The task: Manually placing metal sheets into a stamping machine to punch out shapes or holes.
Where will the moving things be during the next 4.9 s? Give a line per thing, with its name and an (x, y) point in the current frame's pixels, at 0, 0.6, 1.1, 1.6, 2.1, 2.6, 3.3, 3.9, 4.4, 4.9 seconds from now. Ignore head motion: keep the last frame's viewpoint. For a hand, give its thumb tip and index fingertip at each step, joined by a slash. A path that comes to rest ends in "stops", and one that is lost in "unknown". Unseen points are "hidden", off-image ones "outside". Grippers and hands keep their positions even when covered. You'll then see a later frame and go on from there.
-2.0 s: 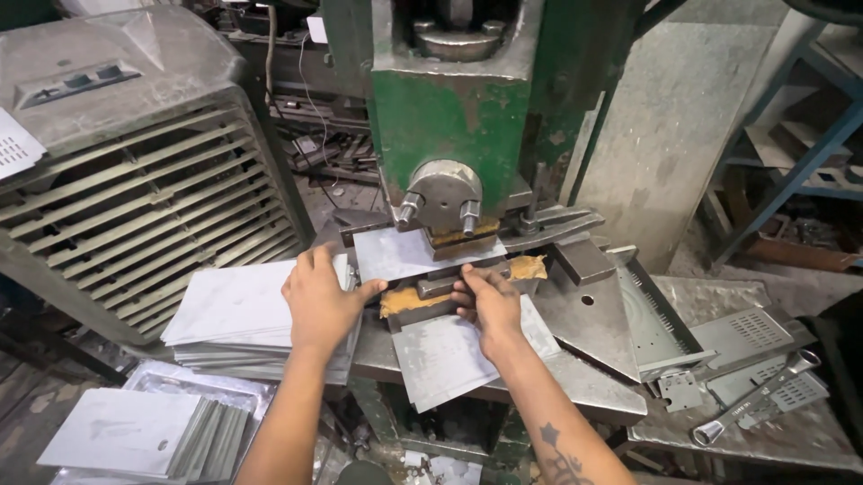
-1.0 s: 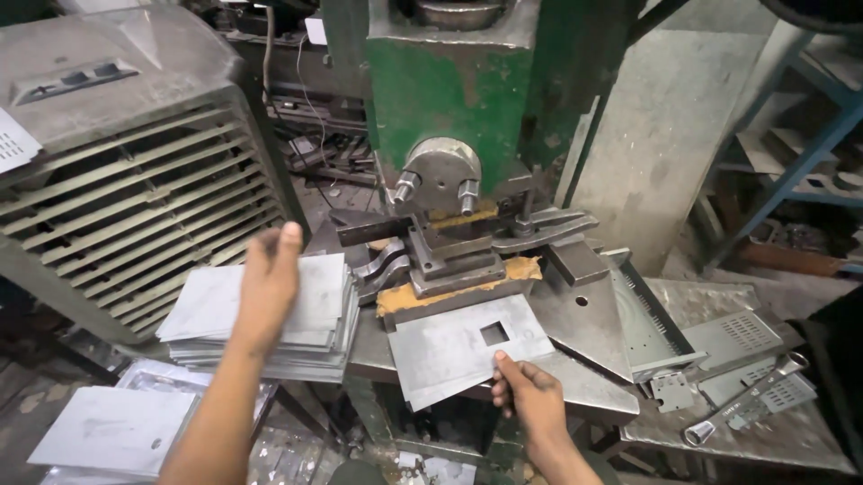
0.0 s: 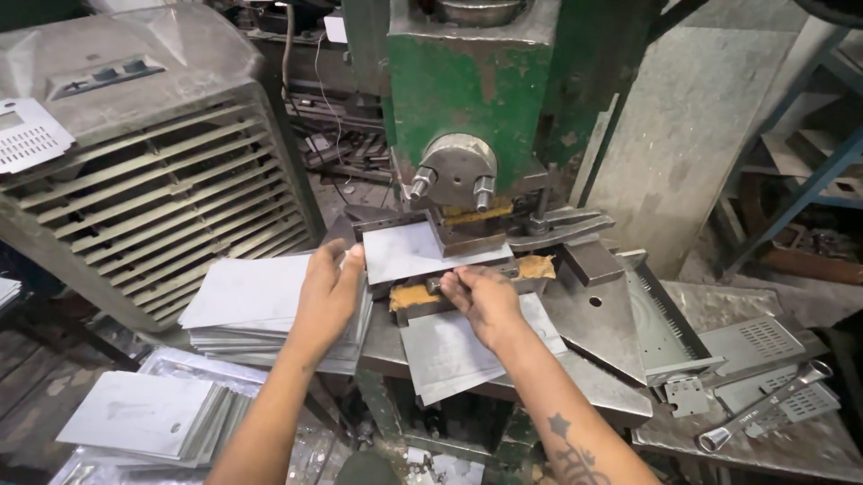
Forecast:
grey metal sheet: (431, 252) (438, 253) (437, 250) (437, 253) (436, 252) (485, 339) stops
grey metal sheet: (267, 291) (267, 291) (267, 291) (267, 291) (267, 291) (267, 291) (413, 291) (429, 253) stops
left hand: (359, 252)/(342, 244) (399, 283)/(353, 246) (397, 283)/(348, 250) (398, 279)/(345, 248) (394, 267)/(338, 241) (358, 239)/(330, 237) (373, 226)/(385, 235) (368, 258)/(338, 236) (392, 288)/(357, 248) (388, 289)/(357, 253)
right hand: (465, 269)/(459, 270) (467, 268)/(463, 273) (466, 269)/(463, 275) (466, 268)/(463, 274) (466, 262)/(462, 269) (520, 354)/(515, 366) (436, 311)/(427, 322) (452, 266)/(450, 270) (464, 267)/(462, 274) (470, 267)/(469, 273)

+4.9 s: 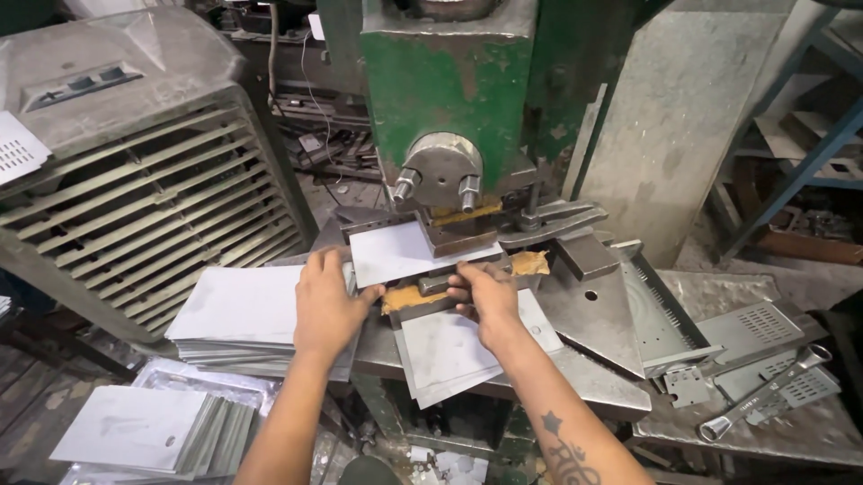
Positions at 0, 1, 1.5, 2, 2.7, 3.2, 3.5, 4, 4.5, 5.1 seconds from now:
grey metal sheet: (423, 252) (426, 250) (426, 248) (428, 252) (471, 341) (454, 349) stops
grey metal sheet: (256, 303) (256, 303) (256, 303) (256, 303) (256, 303) (425, 300) (436, 282) (419, 246) stops
left hand: (380, 289)/(348, 254) (381, 285)/(334, 256) (381, 282)/(332, 251) (372, 262)/(330, 246) (299, 234)/(291, 245) (353, 237)/(351, 231) (323, 248)/(316, 246) stops
right hand: (463, 263)/(462, 270) (465, 263)/(468, 268) (464, 265)/(465, 269) (462, 265)/(458, 267) (473, 359)/(470, 375) (458, 313)/(458, 316) (461, 289)/(457, 291) (448, 262)/(444, 272) stops

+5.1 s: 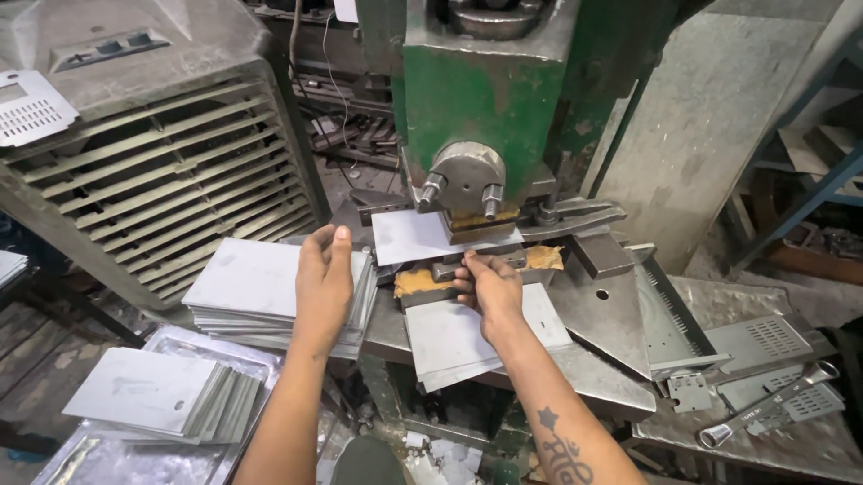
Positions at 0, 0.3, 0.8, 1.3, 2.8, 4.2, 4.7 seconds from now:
grey metal sheet: (444, 236) (442, 230) (471, 284) (488, 329) (478, 330) stops
grey metal sheet: (270, 278) (270, 278) (270, 278) (270, 278) (433, 234) (443, 238) (443, 237)
left hand: (341, 233)/(332, 229) (340, 233)/(332, 230) (340, 233)/(333, 231) (291, 206)/(289, 223) (322, 232)/(325, 228) stops
right hand: (470, 255)/(466, 262) (470, 254)/(467, 262) (498, 306)/(496, 315) (491, 347)/(485, 360) (469, 248)/(467, 251) (464, 253)/(465, 262) (466, 253)/(467, 262)

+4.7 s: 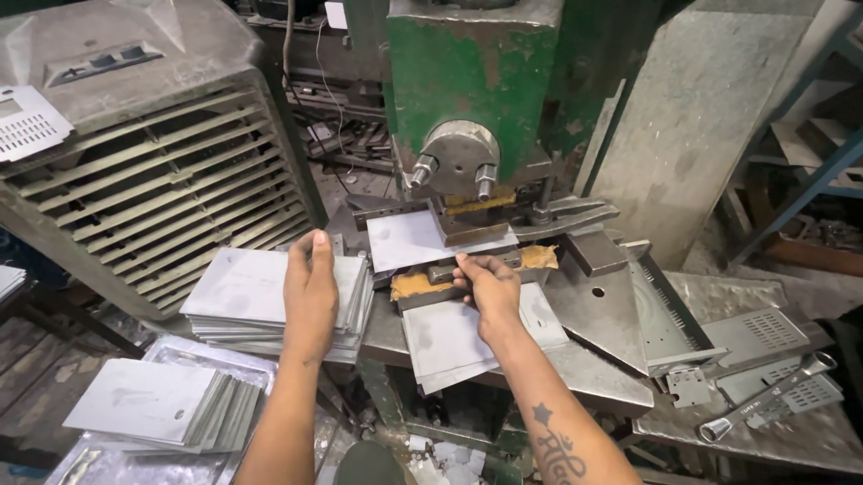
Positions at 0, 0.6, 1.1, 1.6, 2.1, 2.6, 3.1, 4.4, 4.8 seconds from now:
grey metal sheet: (438, 240) (439, 238) (450, 258) (478, 330) (480, 330) (473, 332) stops
grey metal sheet: (266, 286) (266, 286) (266, 286) (266, 286) (276, 282) (348, 289) (446, 277) (435, 240) (436, 238)
left hand: (319, 237)/(322, 235) (319, 237)/(324, 236) (318, 236)/(322, 235) (282, 211)/(293, 226) (211, 200)/(218, 211) (349, 233)/(325, 228) (333, 238)/(318, 232) (314, 236)/(312, 233) (315, 236)/(312, 233)
right hand: (462, 255)/(463, 264) (462, 255)/(463, 263) (480, 278)/(478, 280) (509, 358)/(502, 364) (504, 352)/(503, 370) (432, 354)/(427, 361) (484, 286)/(481, 291) (469, 255)/(467, 260) (469, 253)/(468, 262)

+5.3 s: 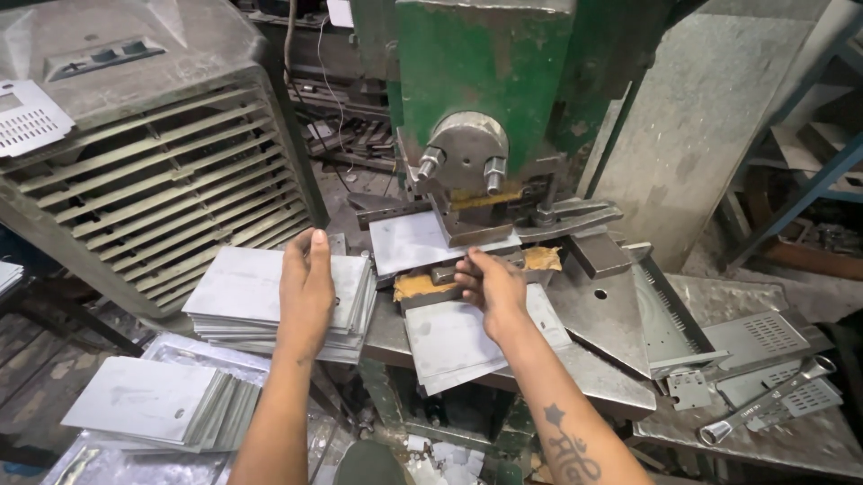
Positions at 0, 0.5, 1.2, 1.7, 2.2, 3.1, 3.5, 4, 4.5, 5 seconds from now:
grey metal sheet: (441, 241) (490, 317) (479, 329) stops
grey metal sheet: (264, 284) (264, 284) (264, 284) (283, 286) (411, 290) (433, 238) (435, 236) stops
left hand: (318, 237)/(314, 232) (317, 234)/(314, 231) (357, 228)/(355, 230) (287, 255)/(240, 238) (360, 255)/(323, 246) (334, 265)/(293, 248) stops
right hand: (475, 252)/(470, 257) (524, 333)/(524, 342) (413, 344)/(409, 329) (446, 349)/(435, 344) (469, 308)/(460, 311) (448, 256)/(453, 265) (456, 255)/(459, 266) (477, 251)/(480, 267) (477, 252)/(480, 268) (479, 248)/(478, 260)

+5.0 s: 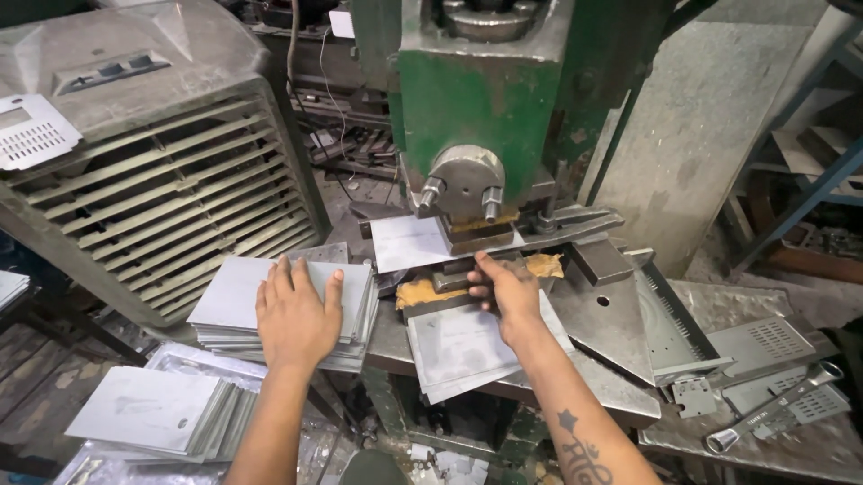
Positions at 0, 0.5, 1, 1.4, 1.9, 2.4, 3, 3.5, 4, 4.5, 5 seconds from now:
grey metal sheet: (444, 242) (477, 296) (486, 342) (482, 339) (482, 339) (482, 339) (482, 339) (482, 339) (482, 339) (482, 339) hidden
grey metal sheet: (260, 292) (260, 292) (260, 292) (358, 303) (453, 277) (433, 247) (437, 246) (438, 247) (440, 246) (441, 246) (485, 336)
left hand: (336, 274)/(296, 258) (335, 273)/(294, 254) (284, 255)/(259, 255) (368, 273)/(326, 256) (335, 275)/(300, 255) (336, 273)/(302, 254) stops
right hand: (481, 255)/(480, 267) (515, 320)/(517, 330) (518, 363)/(517, 382) (423, 363)/(419, 343) (512, 281)/(511, 282) (466, 265)/(467, 271) (470, 262)/(472, 268) (470, 262)/(471, 268) (470, 262)/(473, 269) (475, 260)/(475, 264) (520, 355)/(521, 360)

